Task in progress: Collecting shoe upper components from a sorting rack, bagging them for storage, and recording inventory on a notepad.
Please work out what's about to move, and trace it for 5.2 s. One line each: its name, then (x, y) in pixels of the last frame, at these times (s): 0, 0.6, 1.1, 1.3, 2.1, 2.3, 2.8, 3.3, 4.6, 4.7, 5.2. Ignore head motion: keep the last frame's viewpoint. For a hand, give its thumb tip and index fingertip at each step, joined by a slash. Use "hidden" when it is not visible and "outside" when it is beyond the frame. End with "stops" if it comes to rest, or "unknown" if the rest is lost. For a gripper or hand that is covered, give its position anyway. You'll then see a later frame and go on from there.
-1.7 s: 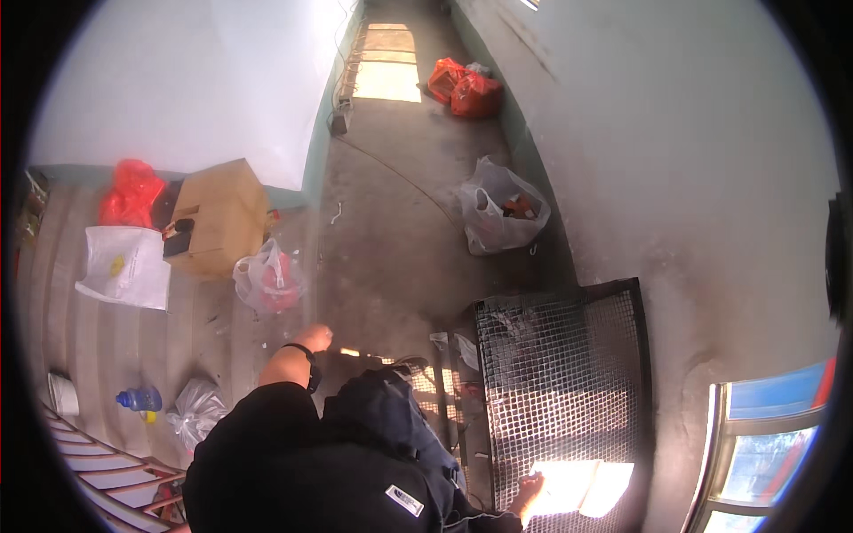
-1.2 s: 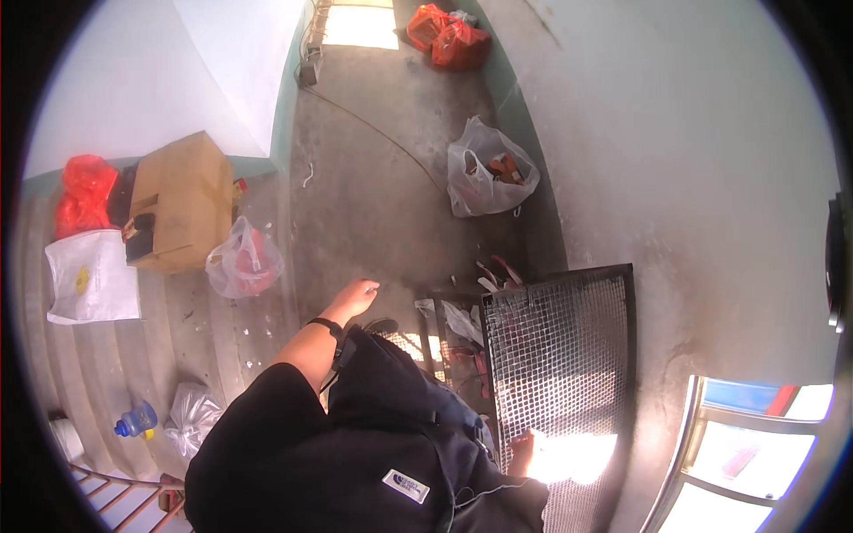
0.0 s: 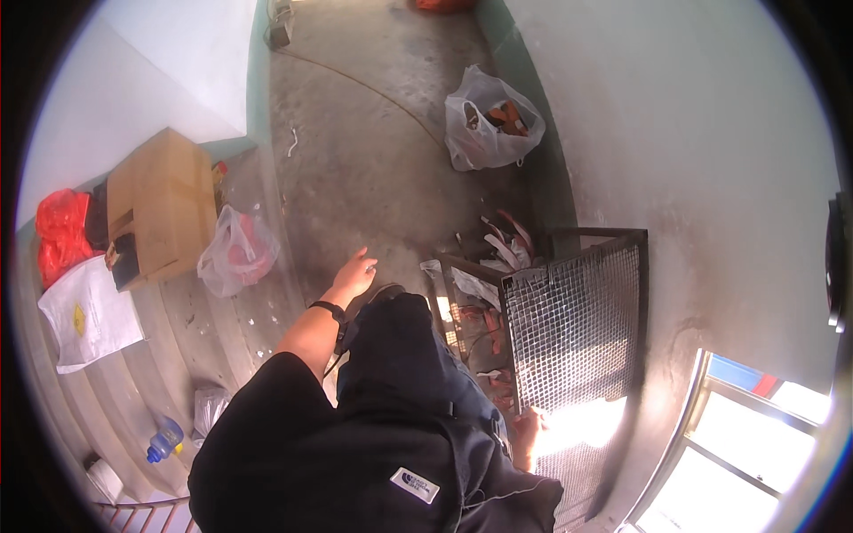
white pen: (538, 418) (532, 425) (506, 468) (512, 466) (540, 436) stops
left hand: (372, 270)/(376, 261) (389, 256)/(392, 247) (553, 358)/(559, 357) (539, 412)/(546, 416) stops
right hand: (530, 409)/(531, 410) (524, 413)/(521, 415) (510, 451)/(506, 451) (518, 450)/(515, 449) (547, 419)/(547, 419) stops

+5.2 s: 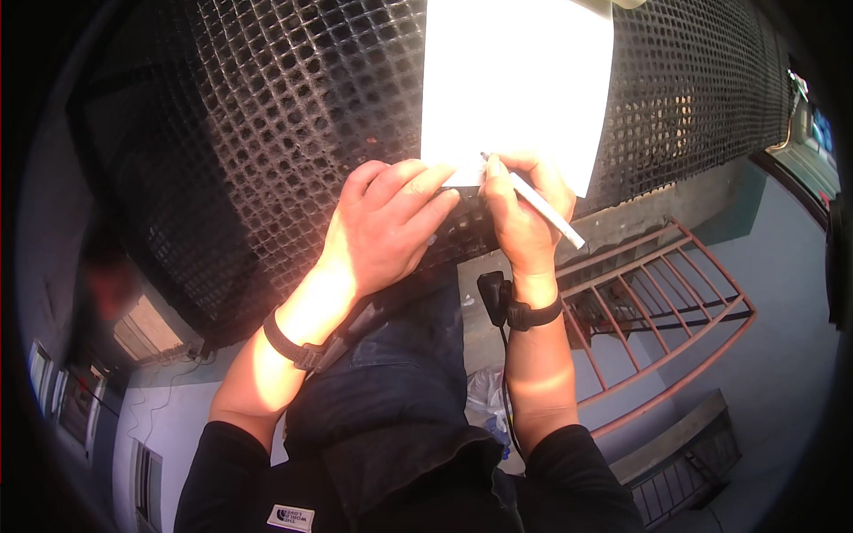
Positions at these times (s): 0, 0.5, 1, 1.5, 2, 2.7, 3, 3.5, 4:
white pen: (534, 200) (533, 202) (530, 198) (535, 197) (547, 202) (536, 200) (538, 197) (569, 192) (550, 259)
right hand: (488, 166)/(495, 158) (487, 164)/(495, 155) (488, 165)/(496, 155) (492, 162)/(497, 156) (498, 169)/(503, 162) (495, 164)/(502, 156) (495, 164)/(502, 156) (529, 165)/(523, 163) (514, 253)/(513, 258)

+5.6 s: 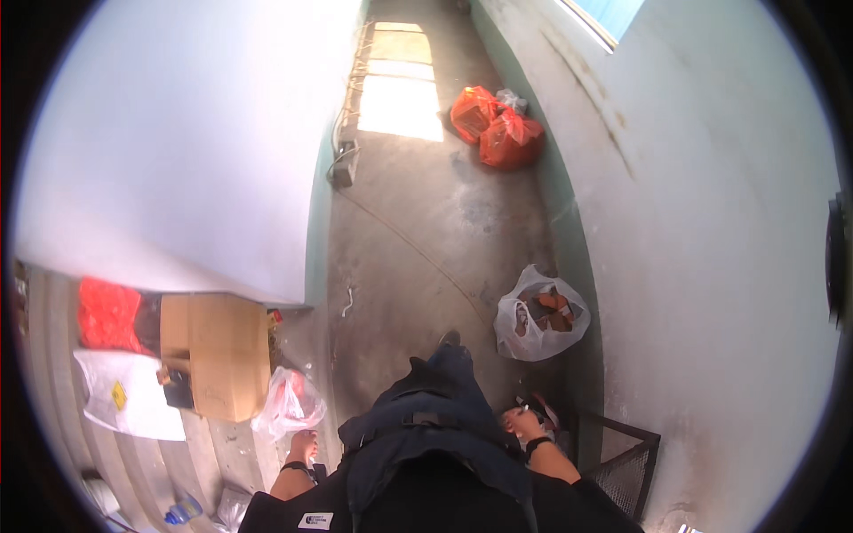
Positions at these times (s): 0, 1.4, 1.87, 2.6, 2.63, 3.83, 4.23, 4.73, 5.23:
white pen: (521, 410) (545, 223) (544, 202) (562, 167) (561, 169) (541, 170) (542, 166) (541, 173) (540, 165)
left hand: (314, 432)/(317, 432) (391, 147)/(391, 151) (352, 190)/(355, 198) (408, 112)/(403, 122) (406, 111)/(402, 121) (412, 102)/(410, 110) stops
right hand: (504, 414)/(504, 417) (537, 219)/(534, 223) (535, 200)/(533, 205) (553, 163)/(551, 167) (551, 165)/(549, 169) (532, 165)/(529, 171) (532, 160)/(529, 166) (531, 166)/(528, 171) (531, 159)/(527, 166)

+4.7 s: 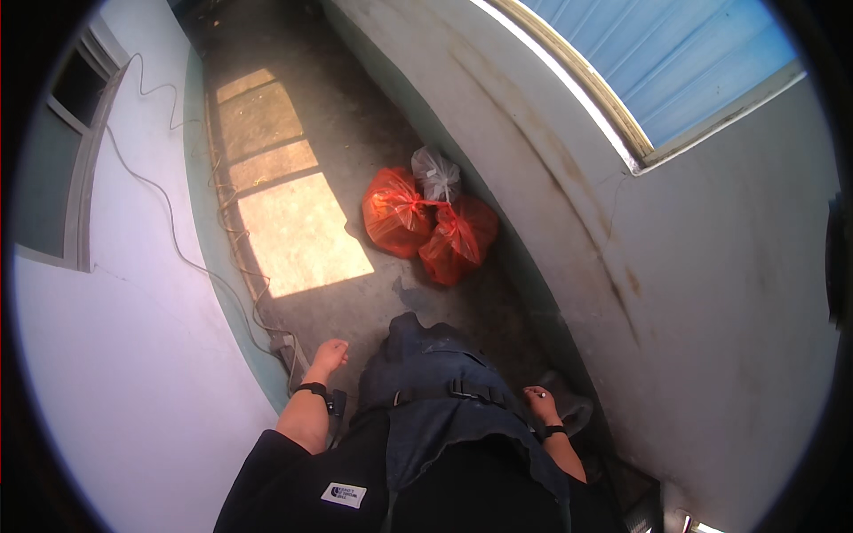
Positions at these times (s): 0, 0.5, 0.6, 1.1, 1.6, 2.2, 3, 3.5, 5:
white pen: (538, 393) (538, 393) (538, 393) (537, 393) (536, 394) (535, 394) (538, 393) (537, 391) (531, 367)
left hand: (347, 343)/(348, 347) (348, 342)/(349, 346) (348, 342)/(349, 346) (348, 341)/(350, 345) (349, 342)/(351, 345) (350, 341)/(351, 344) (351, 341)/(353, 344) (353, 341)/(354, 345) (326, 320)/(327, 325)
right hand: (526, 389)/(523, 389) (526, 390)/(522, 391) (526, 390)/(521, 391) (525, 390)/(521, 391) (524, 390)/(521, 391) (523, 391)/(519, 392) (525, 390)/(520, 391) (526, 388)/(523, 388) (519, 363)/(516, 366)

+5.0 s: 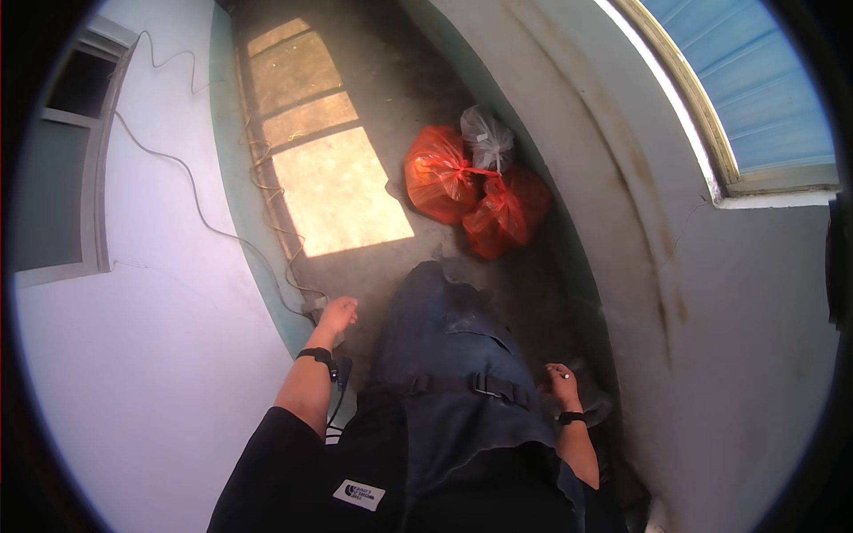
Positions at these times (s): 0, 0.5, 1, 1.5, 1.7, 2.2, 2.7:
white pen: (561, 373) (559, 391) (515, 387) (488, 405) (477, 406) (408, 430) (348, 428)
left hand: (356, 301)/(357, 304) (357, 216)/(362, 220) (354, 193)/(358, 198) (361, 200)/(363, 205) (363, 200)/(365, 205) (382, 190)/(380, 193) (494, 296)/(491, 291)
right hand: (550, 367)/(546, 368) (547, 376)/(544, 376) (501, 367)/(502, 369) (476, 389)/(475, 389) (467, 390)/(464, 390) (411, 417)/(408, 413) (360, 423)/(354, 413)

